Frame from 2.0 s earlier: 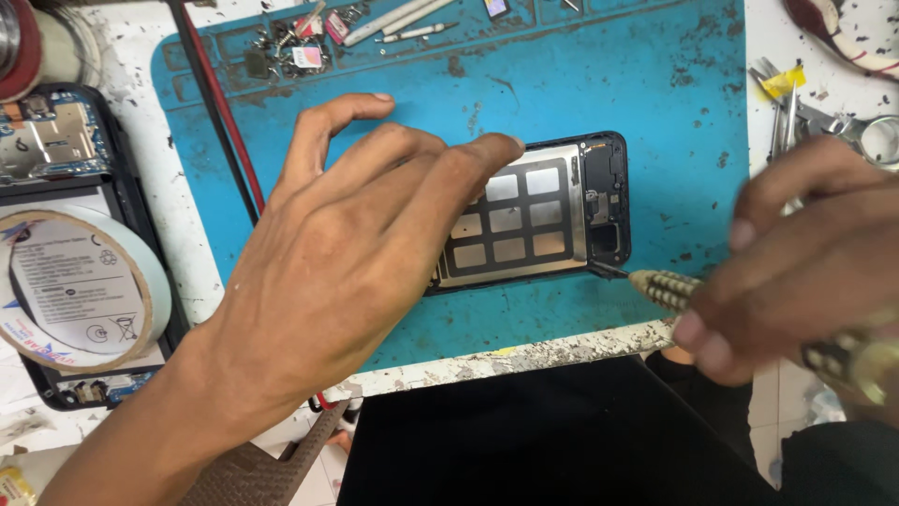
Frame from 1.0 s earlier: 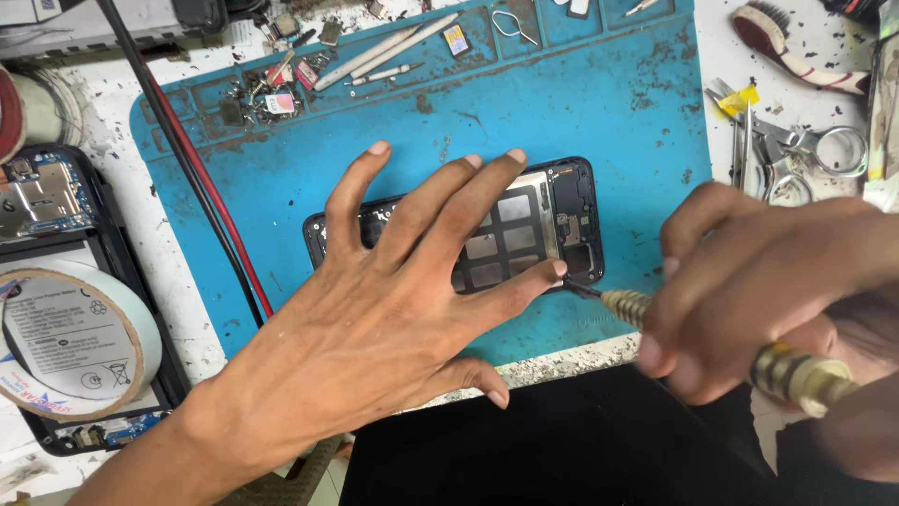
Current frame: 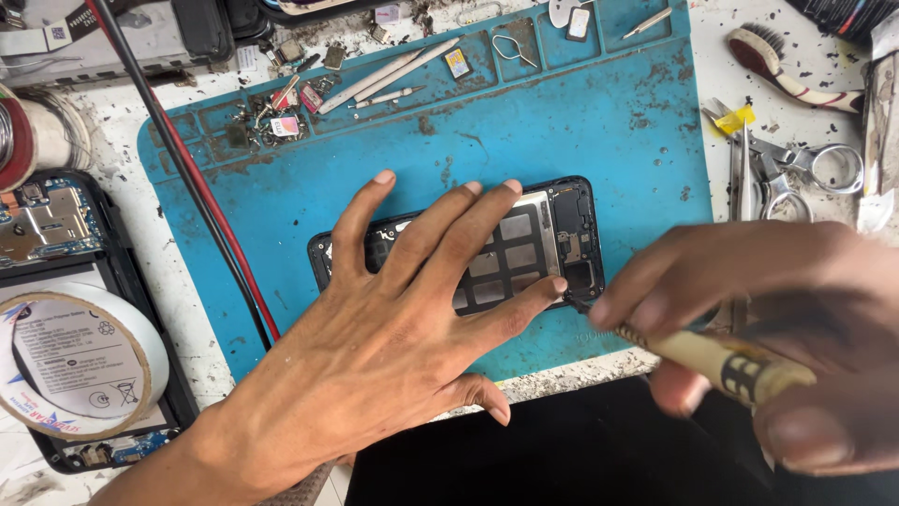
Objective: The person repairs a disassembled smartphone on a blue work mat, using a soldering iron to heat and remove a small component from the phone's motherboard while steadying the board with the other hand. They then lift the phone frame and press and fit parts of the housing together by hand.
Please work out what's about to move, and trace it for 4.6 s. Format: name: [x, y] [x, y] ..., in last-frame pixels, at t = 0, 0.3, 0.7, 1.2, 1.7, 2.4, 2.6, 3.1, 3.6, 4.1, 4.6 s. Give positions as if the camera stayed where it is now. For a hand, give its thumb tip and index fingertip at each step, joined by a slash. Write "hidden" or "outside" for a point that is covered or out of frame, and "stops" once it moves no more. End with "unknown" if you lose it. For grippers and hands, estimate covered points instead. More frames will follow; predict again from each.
yellow screwdriver with black grip pattern: [695, 353] [729, 307] [801, 149] [780, 115] [786, 135] [756, 132] [754, 139] [742, 168] [694, 126] [736, 108] [722, 72]
left hand: [500, 423]/[557, 294] [506, 427]/[561, 298] [535, 412]/[550, 294] [572, 338]/[558, 290] [555, 309]/[546, 280] [586, 382]/[577, 258] [597, 406]/[571, 272] [591, 409]/[573, 280] [464, 274]/[458, 233] [482, 261]/[486, 252] [509, 257]/[516, 246]
right hand: [697, 396]/[650, 332] [668, 326]/[641, 302] [805, 179]/[754, 132] [794, 140]/[776, 69] [767, 162]/[730, 114] [710, 164]/[694, 138] [710, 177]/[700, 185] [683, 210]/[679, 177] [634, 167]/[620, 108] [700, 140]/[772, 46] [692, 126]/outside

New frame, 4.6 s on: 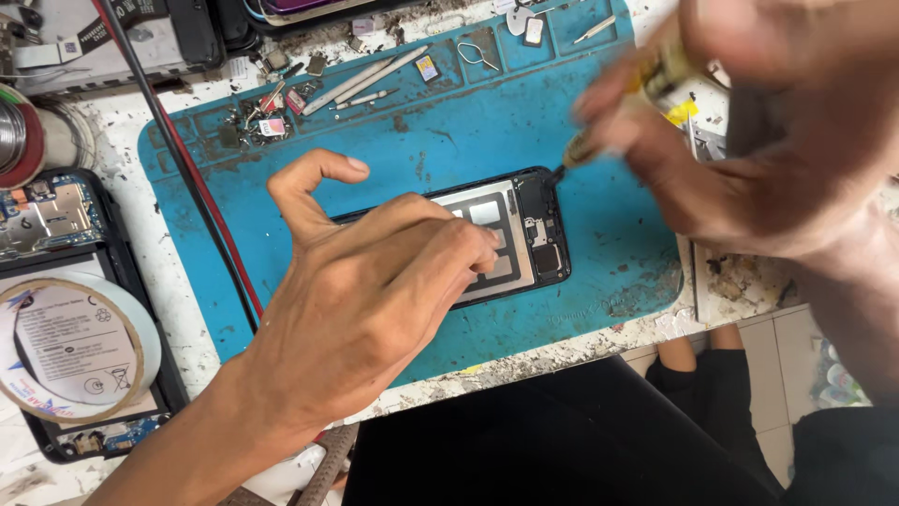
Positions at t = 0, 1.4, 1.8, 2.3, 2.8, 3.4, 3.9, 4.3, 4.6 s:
yellow screwdriver with black grip pattern: [629, 101] [665, 176] [660, 220] [633, 218] [704, 270] [728, 289] [649, 379] [610, 297] [611, 309]
left hand: [475, 261]/[477, 249] [482, 290]/[462, 278] [470, 283]/[450, 271] [465, 259]/[441, 245] [514, 381]/[535, 293] [519, 395]/[536, 308] [521, 388]/[538, 302] [559, 360]/[553, 263] [596, 359]/[577, 259]
right hand: [619, 144]/[682, 27] [609, 251]/[592, 200] [617, 236]/[572, 198] [683, 190]/[558, 213] [673, 302]/[633, 261] [687, 280]/[657, 270] [622, 367]/[586, 305] [608, 350]/[601, 293] [631, 341]/[626, 293]

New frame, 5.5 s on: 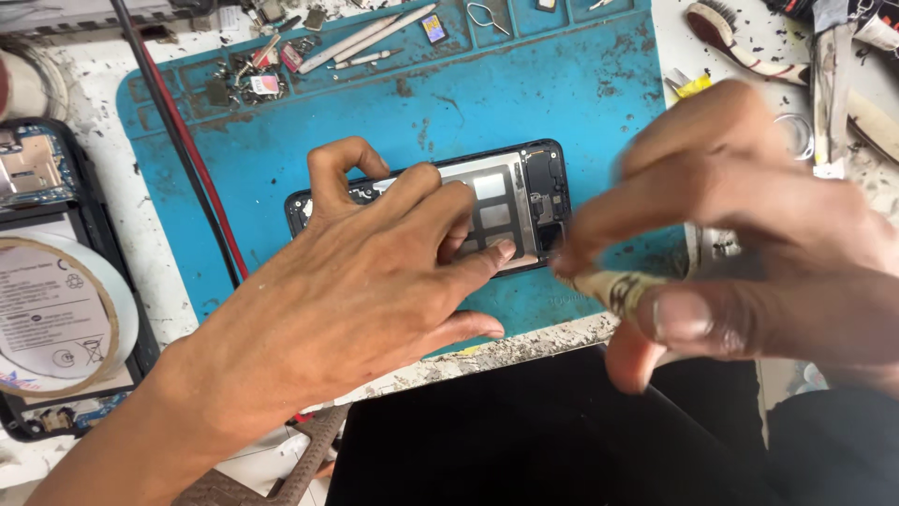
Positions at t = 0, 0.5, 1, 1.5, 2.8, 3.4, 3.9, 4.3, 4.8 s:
opened black smartphone frame: [430, 222] [430, 222] [430, 222] [430, 222] [430, 222] [415, 211] [440, 78] [346, 108] [346, 216]
yellow screwdriver with black grip pattern: [607, 288] [657, 297] [699, 281] [649, 296] [658, 33] stops
left hand: [487, 350]/[491, 258] [523, 361]/[531, 280] [529, 362]/[540, 287] [509, 327]/[522, 279] [322, 322]/[290, 275] [363, 314]/[311, 81] unknown
right hand: [635, 356]/[586, 256] [701, 328]/[653, 274] [712, 337]/[663, 273] [661, 330]/[622, 261] [579, 251]/[577, 175] [440, 230]/[392, 65] [561, 51]/outside [554, 136]/[523, 79] [518, 213]/[530, 215]

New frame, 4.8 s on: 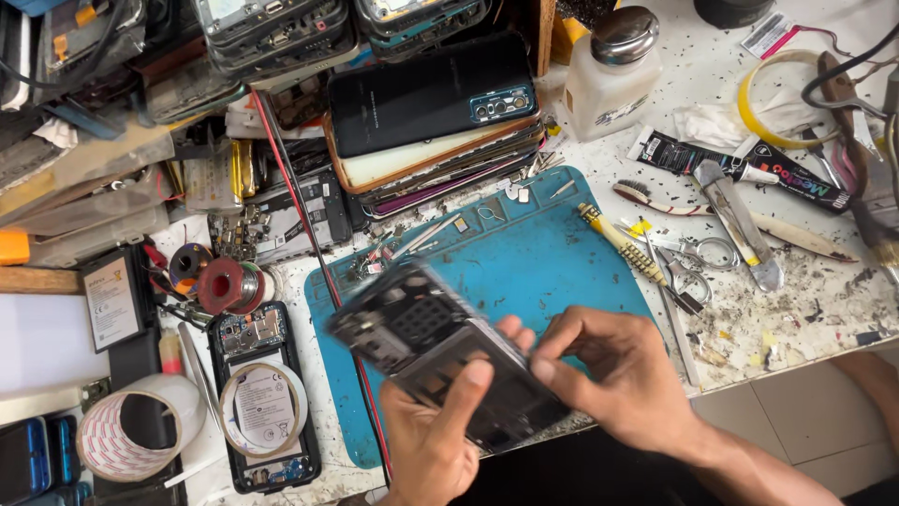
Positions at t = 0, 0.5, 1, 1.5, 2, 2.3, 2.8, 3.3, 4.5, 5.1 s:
opened black smartphone frame: [449, 360] [449, 351] [491, 374] [510, 372] [506, 374] [519, 383] [515, 390] [523, 381] [506, 382] [499, 372]
left hand: [483, 363]/[488, 329] [469, 363]/[472, 334] [529, 392]/[523, 360] [543, 391]/[536, 359] [545, 392]/[537, 358] [552, 398]/[544, 362] [554, 409]/[549, 385] [554, 404]/[553, 379] [534, 411]/[532, 378] [522, 396]/[522, 367]
right hand: [543, 373]/[551, 374] [541, 366]/[554, 308] [544, 353]/[536, 333] [545, 331]/[564, 337] [561, 349]/[569, 348] [562, 325]/[552, 319] [568, 348]/[597, 261] [560, 327]/[594, 262] [554, 372]/[579, 285] [540, 357]/[562, 267]

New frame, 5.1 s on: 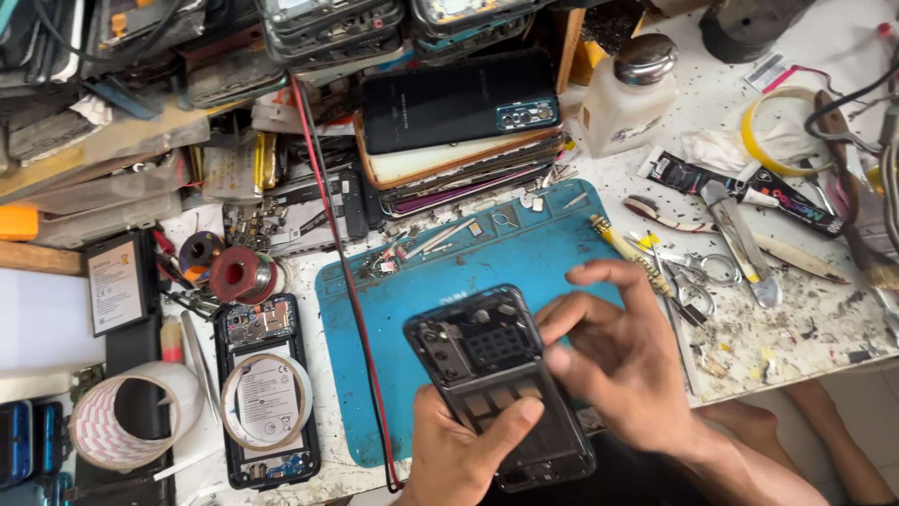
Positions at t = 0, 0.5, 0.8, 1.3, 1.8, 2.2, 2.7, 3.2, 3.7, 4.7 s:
opened black smartphone frame: [499, 387] [502, 388] [513, 382] [550, 328] [577, 327] [560, 315] [545, 264] [553, 301] [576, 313] [574, 299]
left hand: [534, 403]/[535, 375] [540, 411]/[542, 380] [551, 397]/[555, 351] [592, 353]/[609, 319] [612, 356]/[630, 323] [595, 345]/[610, 303] [581, 234]/[595, 257] [582, 271]/[584, 301] [597, 286]/[591, 322] [593, 283]/[577, 319]
right hand: [556, 365]/[580, 278] [557, 346]/[562, 273] [565, 304]/[561, 252] [633, 250]/[616, 209] [655, 228]/[644, 204] [662, 226]/[641, 190] [659, 173]/[653, 167] [649, 215]/[639, 216] [670, 227]/[655, 224] [649, 221]/[647, 199]

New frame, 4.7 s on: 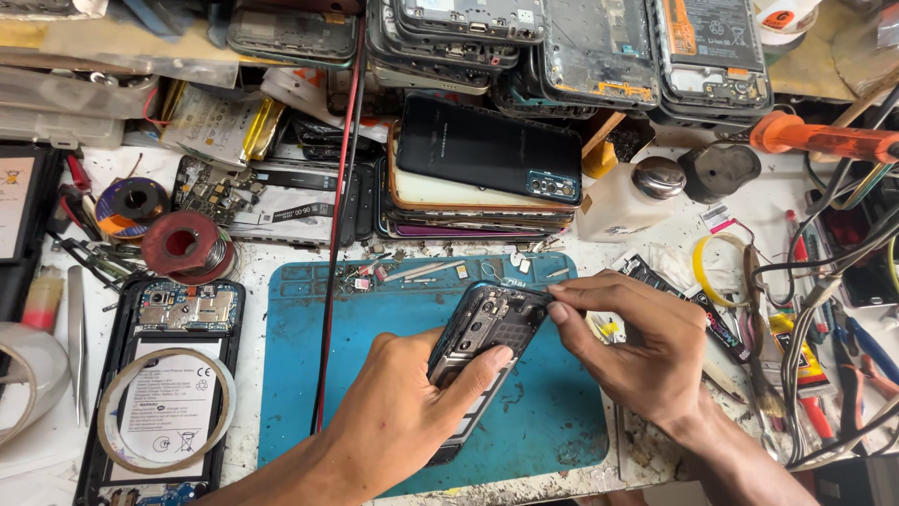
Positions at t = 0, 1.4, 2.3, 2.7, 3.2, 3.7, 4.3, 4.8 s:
opened black smartphone frame: [478, 368] [465, 386] [446, 418] [450, 423] [449, 454] [458, 487] [453, 477] [451, 475]
left hand: [501, 359]/[475, 388] [485, 367]/[493, 387] [470, 416]/[464, 427] [474, 418]/[461, 434] [486, 452]/[461, 467] [495, 484]/[442, 483] [488, 481]/[429, 492] [488, 473]/[427, 483]
right hand: [560, 312]/[564, 293] [647, 314]/[643, 327] [524, 354]/[543, 369] [538, 367]/[531, 301] [523, 393]/[500, 358] [508, 387]/[504, 369] [543, 429]/[500, 387] [538, 411]/[506, 385]

